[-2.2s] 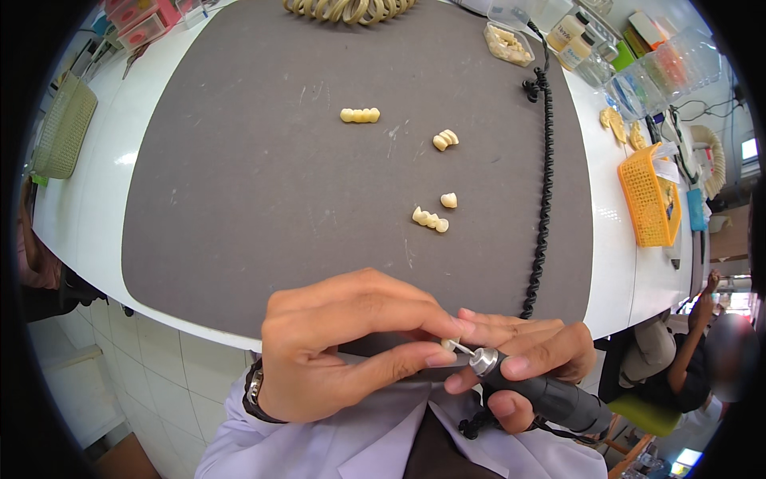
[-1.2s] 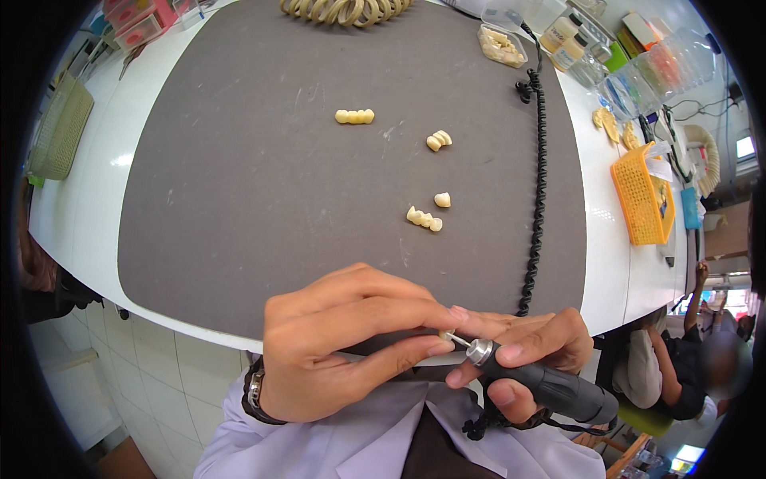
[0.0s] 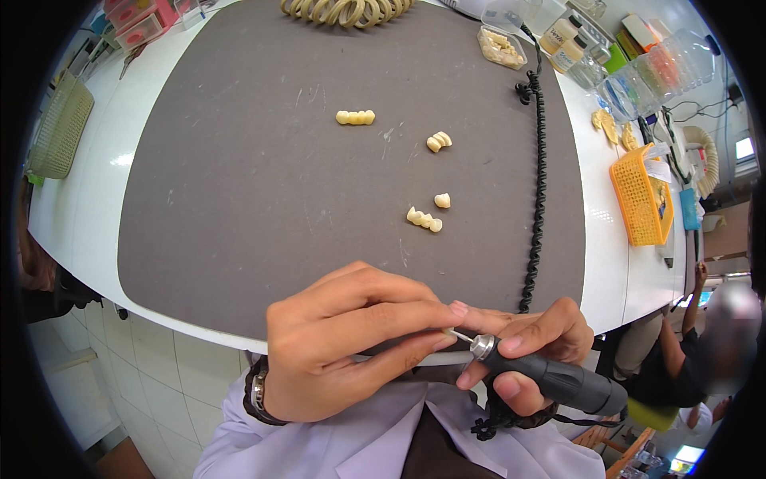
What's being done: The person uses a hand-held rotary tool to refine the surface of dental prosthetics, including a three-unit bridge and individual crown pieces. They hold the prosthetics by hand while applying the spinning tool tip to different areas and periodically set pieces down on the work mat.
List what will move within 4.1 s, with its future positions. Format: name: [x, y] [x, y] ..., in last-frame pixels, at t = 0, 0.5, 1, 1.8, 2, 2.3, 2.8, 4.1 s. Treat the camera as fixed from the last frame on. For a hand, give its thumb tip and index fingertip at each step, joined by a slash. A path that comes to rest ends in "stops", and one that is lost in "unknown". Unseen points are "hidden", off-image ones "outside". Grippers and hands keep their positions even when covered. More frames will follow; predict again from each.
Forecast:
black hand-held rotary tool: [552, 377] [554, 370] [563, 368] [558, 366] [559, 364] stops
right hand: [496, 383]/[515, 338] [504, 380]/[518, 330] [514, 372]/[523, 338] [506, 365]/[514, 335] [512, 368]/[517, 334] [516, 367]/[522, 331] [508, 363]/[515, 332] [508, 367]/[518, 322]

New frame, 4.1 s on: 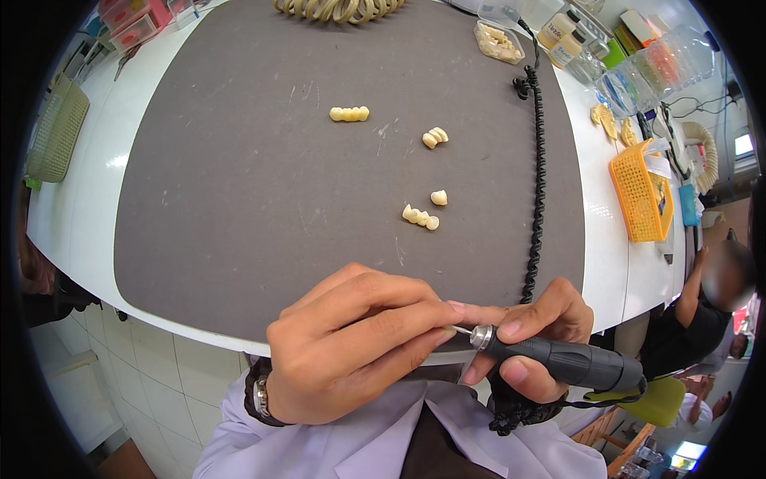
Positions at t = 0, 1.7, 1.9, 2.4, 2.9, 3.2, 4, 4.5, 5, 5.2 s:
black hand-held rotary tool: [559, 359] [564, 358] [562, 356] [562, 358] [560, 356] [560, 355] [585, 358] [584, 350] stops
single ivory dental crown: hidden [449, 330] [450, 328] [450, 329] [448, 326] [448, 324] [421, 294] [455, 243] stops
right hand: [507, 367]/[517, 321] [517, 368]/[524, 320] [516, 367]/[526, 318] [516, 365]/[523, 320] [517, 367]/[524, 317] [517, 358]/[521, 330] [552, 345]/[565, 300] [541, 325]/[554, 291] [550, 315]/[552, 283] [543, 317]/[552, 285]

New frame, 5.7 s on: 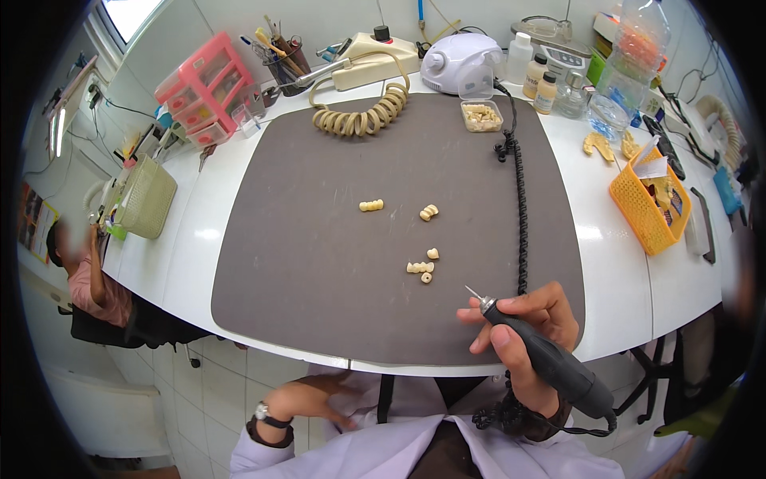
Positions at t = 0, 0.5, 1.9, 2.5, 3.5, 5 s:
black hand-held rotary tool: [548, 357] [551, 361] [542, 366] [468, 377] [452, 386] [452, 390]
single ivory dental crown: [426, 278] [426, 278] [366, 297] [370, 303] [352, 311] [365, 301]
left hand: [354, 425]/[358, 395] [349, 379]/[351, 360] [362, 299]/[359, 287] [367, 306]/[370, 296] [341, 321]/[347, 310] [361, 309]/[376, 285]
right hand: [496, 329]/[506, 309] [495, 332]/[506, 309] [490, 343]/[508, 313] [400, 361]/[417, 328] [395, 382]/[411, 341] [403, 382]/[413, 346]

